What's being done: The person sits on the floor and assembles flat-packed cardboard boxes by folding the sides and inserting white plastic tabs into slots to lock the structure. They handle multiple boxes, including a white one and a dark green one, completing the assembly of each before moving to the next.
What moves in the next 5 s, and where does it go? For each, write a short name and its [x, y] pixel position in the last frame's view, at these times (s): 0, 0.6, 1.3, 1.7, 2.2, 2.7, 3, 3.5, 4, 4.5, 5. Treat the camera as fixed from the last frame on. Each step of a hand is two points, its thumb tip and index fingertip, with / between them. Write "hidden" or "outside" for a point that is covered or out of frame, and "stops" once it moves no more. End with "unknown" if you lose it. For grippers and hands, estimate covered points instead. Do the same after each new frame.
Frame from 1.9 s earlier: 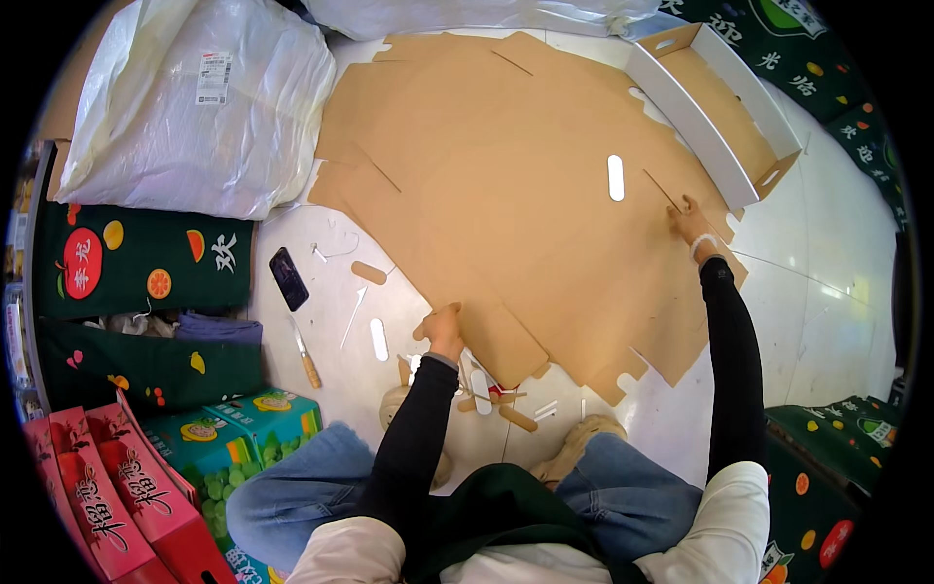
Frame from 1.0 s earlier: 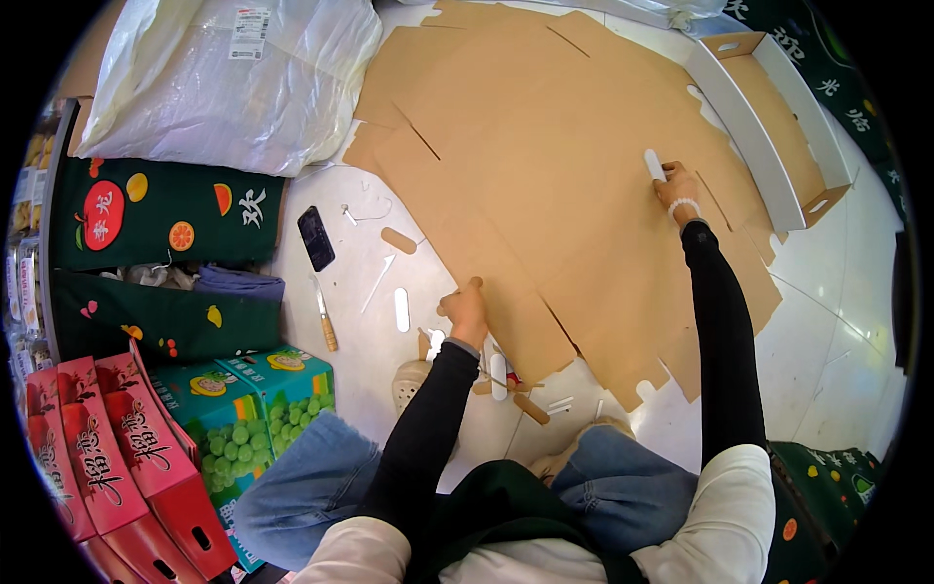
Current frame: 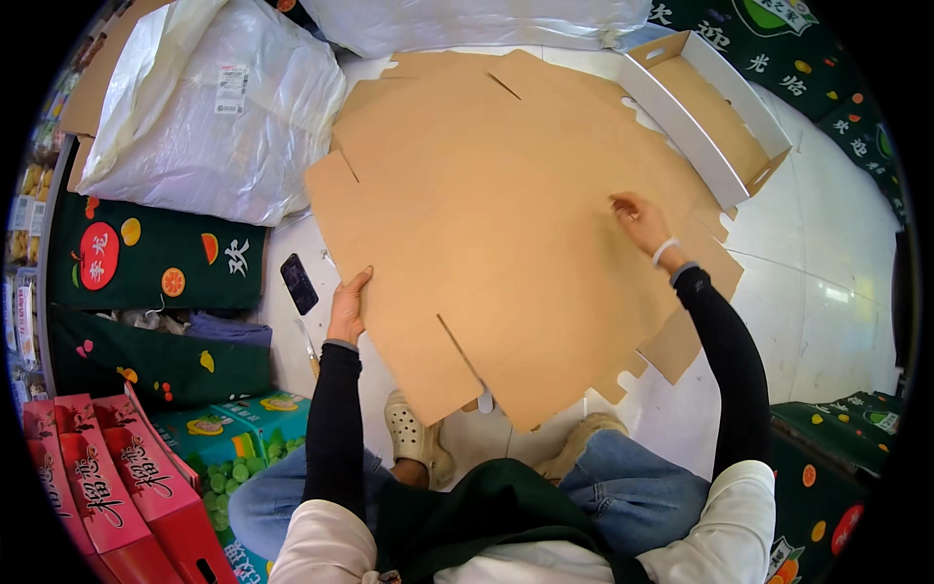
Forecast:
large brown and white cardboard box blank: [496, 234] [463, 284] [511, 251] [521, 243] [518, 244] [518, 244] [516, 240] [510, 253] [511, 228] [510, 224] [515, 211]
white oval cardboard cutout: hidden hidden [646, 193] [652, 200] [644, 210] [642, 215] [641, 216] hidden hidden hidden hidden
white oval cardboard cutout: hidden hidden [378, 251] [394, 243] [396, 253] [402, 269] [396, 268] hidden hidden hidden hidden
left hand: [370, 270]/[373, 264] [335, 322]/[340, 311] [379, 270]/[377, 261] [395, 260]/[393, 251] [392, 260]/[389, 255] [395, 282]/[384, 270] [397, 286]/[388, 273] [395, 301]/[388, 281] [383, 288]/[376, 274] [379, 292]/[373, 285] [395, 293]/[394, 283]
right hand: [616, 211]/[612, 197] [580, 181]/[602, 168] [651, 199]/[661, 197] [656, 201]/[663, 199] [649, 207]/[662, 198] [644, 212]/[654, 210] [652, 213]/[645, 216] [640, 224]/[640, 213] [658, 240]/[666, 210] [647, 265]/[651, 260] [670, 264]/[684, 251]

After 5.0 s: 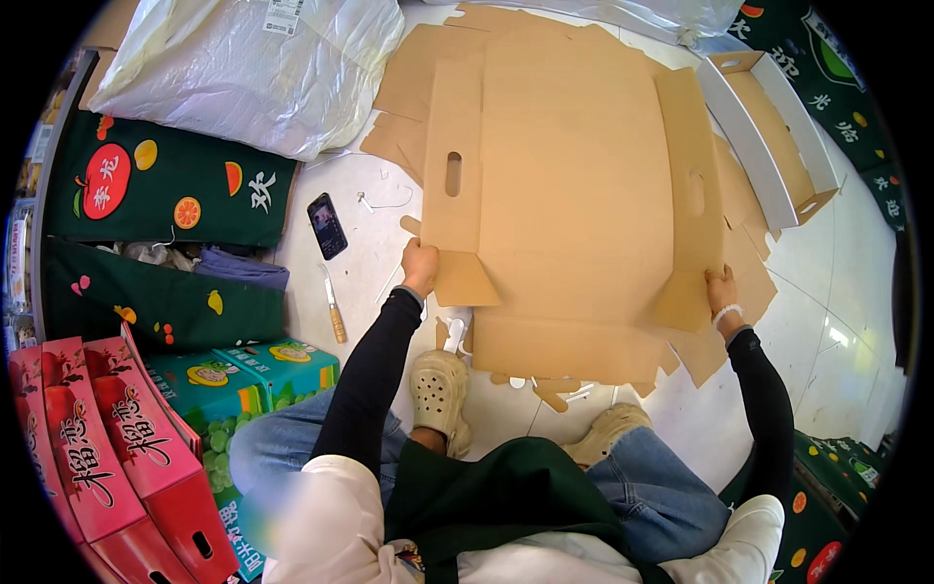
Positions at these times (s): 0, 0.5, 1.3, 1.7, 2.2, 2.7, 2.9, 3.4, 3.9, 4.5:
left hand: [431, 248]/[430, 237] [447, 249]/[445, 230] [461, 256]/[449, 231] [491, 243]/[467, 239] [498, 244]/[476, 241] [494, 243]/[481, 225] [495, 244]/[491, 222] [519, 245]/[507, 244] [522, 250]/[510, 239] [482, 297]/[477, 302]
right hand: [710, 267]/[723, 257] [688, 266]/[699, 227] [680, 252]/[688, 249] [679, 251]/[687, 248] [678, 253]/[686, 248] [677, 256]/[687, 234] [678, 246]/[681, 225] [632, 250]/[616, 234] [589, 252]/[550, 244] [590, 251]/[556, 241]

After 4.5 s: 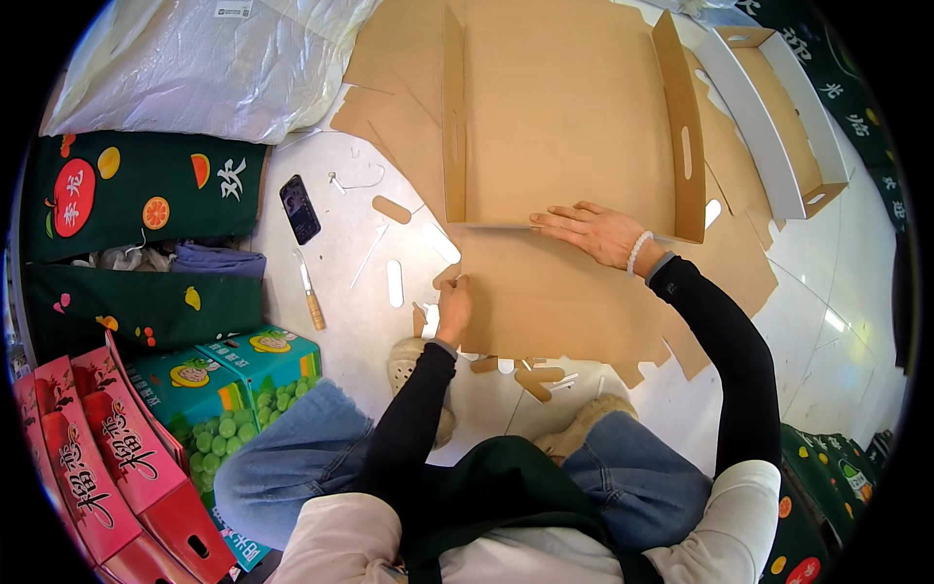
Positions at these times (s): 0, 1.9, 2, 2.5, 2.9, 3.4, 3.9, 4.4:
large brown and white cardboard box blank: [563, 153] [568, 150] [569, 151] [570, 147] [571, 142] [571, 134] [572, 131] [573, 120]
left hand: [464, 279]/[461, 283] [442, 256]/[469, 214] [443, 253]/[466, 212] [451, 236]/[455, 227] [458, 220]/[446, 206] [465, 203]/[439, 166] [513, 230]/[507, 189] [518, 285]/[516, 232]
right hand: [579, 235]/[540, 225] [703, 231]/[712, 195] [702, 250]/[709, 205] [691, 274]/[689, 247] [694, 251]/[693, 244] [697, 224]/[707, 197] [641, 245]/[643, 207] [616, 306]/[631, 245]

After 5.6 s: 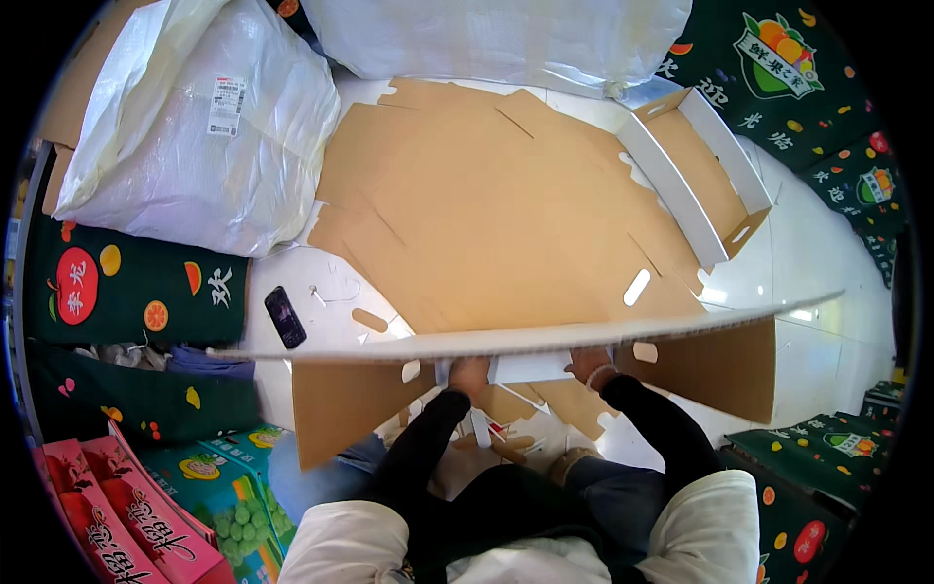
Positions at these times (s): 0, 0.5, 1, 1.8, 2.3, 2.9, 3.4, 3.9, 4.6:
large brown and white cardboard box blank: [528, 347] [502, 213] [464, 251] [480, 266] [483, 265] [484, 256] stops
left hand: [463, 374]/[465, 349] [425, 387]/[433, 355] [440, 350]/[438, 348] [418, 334]/[434, 313] [391, 376]/[428, 359] [379, 333]/[379, 325] [424, 309]/[409, 305] [410, 304]/[431, 278] [415, 293]/[385, 290]
right hand: [546, 363]/[551, 328] [515, 361]/[496, 341] [577, 309]/[564, 291] [588, 346]/[576, 343] [568, 365]/[569, 354] [539, 299]/[541, 295] [548, 303]/[539, 295] [596, 303]/[571, 272] [596, 303]/[596, 300]

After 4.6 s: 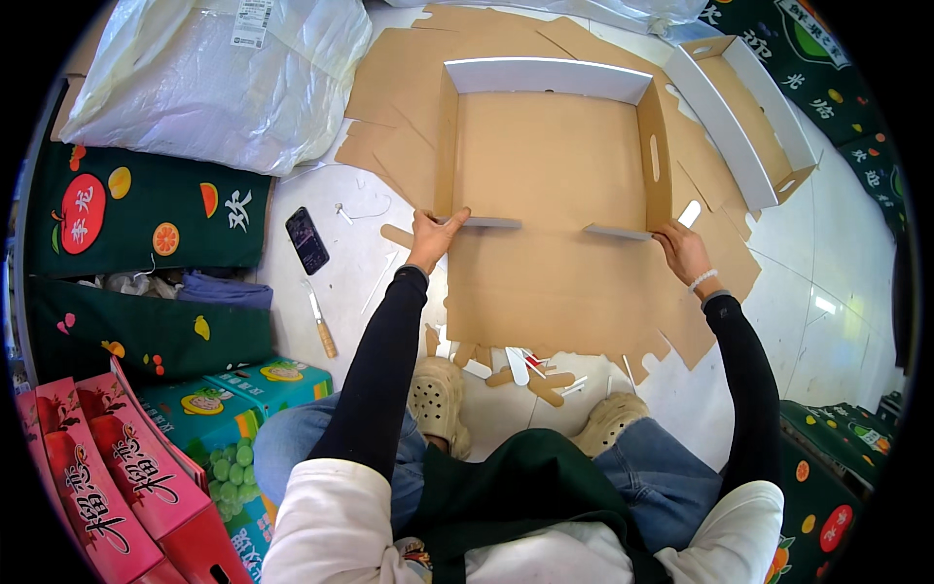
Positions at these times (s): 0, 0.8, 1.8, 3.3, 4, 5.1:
large brown and white cardboard box blank: [550, 172] [545, 171] [547, 163] [546, 153] stops
left hand: [468, 211]/[435, 211] [463, 206]/[431, 219] [458, 212]/[452, 206] [446, 225]/[444, 214] [448, 206]/[444, 214] [485, 237]/[494, 211]
right hand: [657, 236]/[657, 234] [656, 235]/[653, 231] [665, 252]/[659, 229] [663, 233]/[666, 227] [656, 219]/[672, 230] [612, 240]/[595, 214]

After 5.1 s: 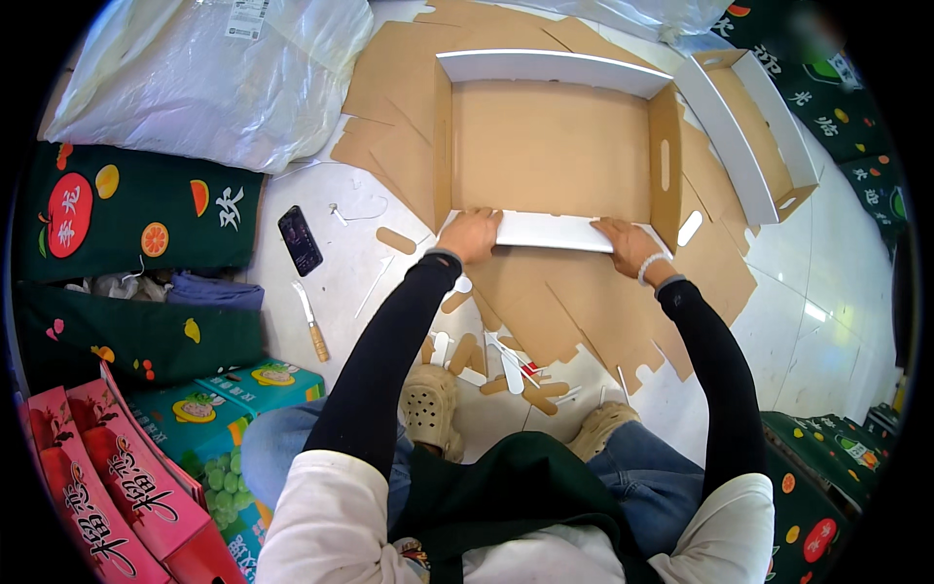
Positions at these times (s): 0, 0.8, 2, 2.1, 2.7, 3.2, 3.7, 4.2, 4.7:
large brown and white cardboard box blank: [552, 153] [559, 273] [563, 262] [571, 257] [528, 154] [466, 174] [484, 181] [503, 210] [461, 182]
small white cardboard strip: hidden hidden hidden hidden [616, 319] [606, 334] [597, 345] stops
small white cardboard strip: hidden hidden hidden hidden hidden hidden [655, 245] [640, 280] [640, 280]
small white cardboard strip: hidden hidden hidden hidden hidden hidden hidden [677, 173] [661, 234]
left hand: [484, 243]/[494, 216] [497, 292]/[490, 289] [568, 317]/[573, 307] [596, 319]/[604, 307] [505, 278]/[512, 228] [326, 318]/[350, 252] [310, 329]/[337, 257] [348, 353]/[377, 271] [309, 324]/[331, 245]
right hand: [613, 251]/[597, 224] [622, 299]/[627, 285] [709, 326]/[700, 329] [759, 271]/[749, 265] [666, 370]/[662, 326] [615, 348]/[615, 331] [646, 241]/[638, 230] [679, 173]/[672, 161] [634, 262]/[628, 234]

